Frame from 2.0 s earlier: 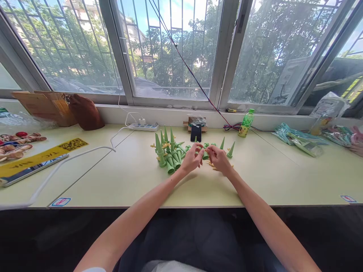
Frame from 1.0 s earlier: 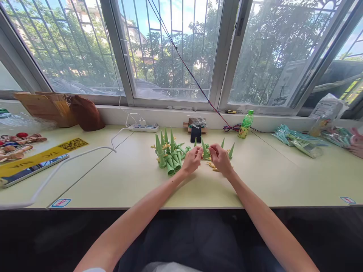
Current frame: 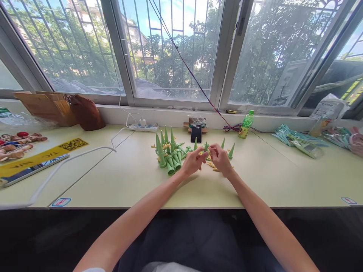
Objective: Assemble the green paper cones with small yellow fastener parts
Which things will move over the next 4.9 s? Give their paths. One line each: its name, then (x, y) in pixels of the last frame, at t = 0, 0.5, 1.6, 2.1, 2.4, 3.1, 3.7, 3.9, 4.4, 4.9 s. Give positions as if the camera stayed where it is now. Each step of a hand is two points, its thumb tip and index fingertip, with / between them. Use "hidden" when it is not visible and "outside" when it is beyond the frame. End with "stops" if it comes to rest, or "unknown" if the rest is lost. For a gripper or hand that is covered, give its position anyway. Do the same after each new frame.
left hand: (208, 153)/(208, 150) (203, 147)/(206, 156) (208, 152)/(204, 149) (211, 158)/(206, 150) (210, 158)/(206, 151) (201, 145)/(203, 149) (201, 150)/(203, 156) (200, 150)/(204, 155) (203, 152)/(202, 155) (206, 151)/(204, 151)

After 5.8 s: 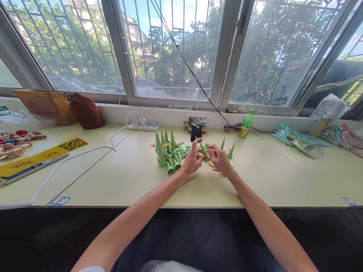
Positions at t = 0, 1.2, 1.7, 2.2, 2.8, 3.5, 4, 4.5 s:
left hand: (207, 156)/(202, 140) (207, 148)/(205, 155) (210, 156)/(206, 152) (209, 156)/(205, 150) (201, 144)/(200, 151) (204, 146)/(206, 152) (208, 149)/(204, 151) (209, 152)/(204, 148)

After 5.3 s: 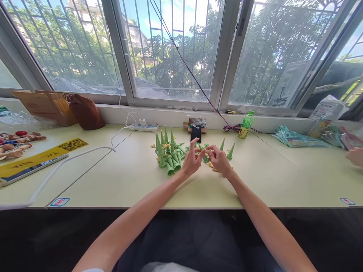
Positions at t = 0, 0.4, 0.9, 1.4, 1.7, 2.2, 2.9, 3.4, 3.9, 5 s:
left hand: (205, 150)/(201, 140) (198, 145)/(199, 152) (204, 149)/(205, 156) (207, 150)/(204, 153) (210, 154)/(205, 152) (211, 157)/(206, 151) (208, 157)/(205, 151) (201, 146)/(202, 151) (204, 153)/(205, 160) (207, 151)/(204, 152)

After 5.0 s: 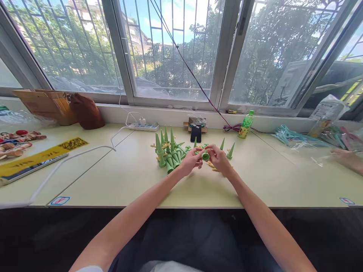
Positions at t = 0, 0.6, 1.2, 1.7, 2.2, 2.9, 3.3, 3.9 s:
left hand: (207, 150)/(204, 152) (208, 154)/(206, 146) (207, 157)/(208, 147) (199, 145)/(201, 149) (205, 148)/(203, 153) (211, 158)/(204, 147) (208, 157)/(205, 148) (205, 147)/(203, 148)

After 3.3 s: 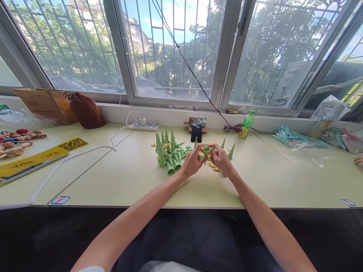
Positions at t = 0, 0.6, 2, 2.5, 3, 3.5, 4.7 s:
left hand: (208, 157)/(205, 148) (205, 147)/(204, 148) (210, 159)/(209, 150) (209, 158)/(205, 143) (203, 146)/(203, 152) (207, 149)/(203, 153) (208, 157)/(207, 149)

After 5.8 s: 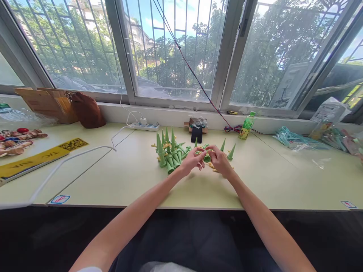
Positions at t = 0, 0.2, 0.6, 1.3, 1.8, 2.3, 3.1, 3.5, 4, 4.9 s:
left hand: (209, 152)/(205, 152) (210, 155)/(205, 149) (209, 159)/(207, 149) (206, 150)/(202, 141) (206, 149)/(204, 153) (210, 159)/(205, 147) (207, 155)/(206, 148) (209, 154)/(206, 149) (209, 153)/(204, 152) (206, 154)/(204, 154)

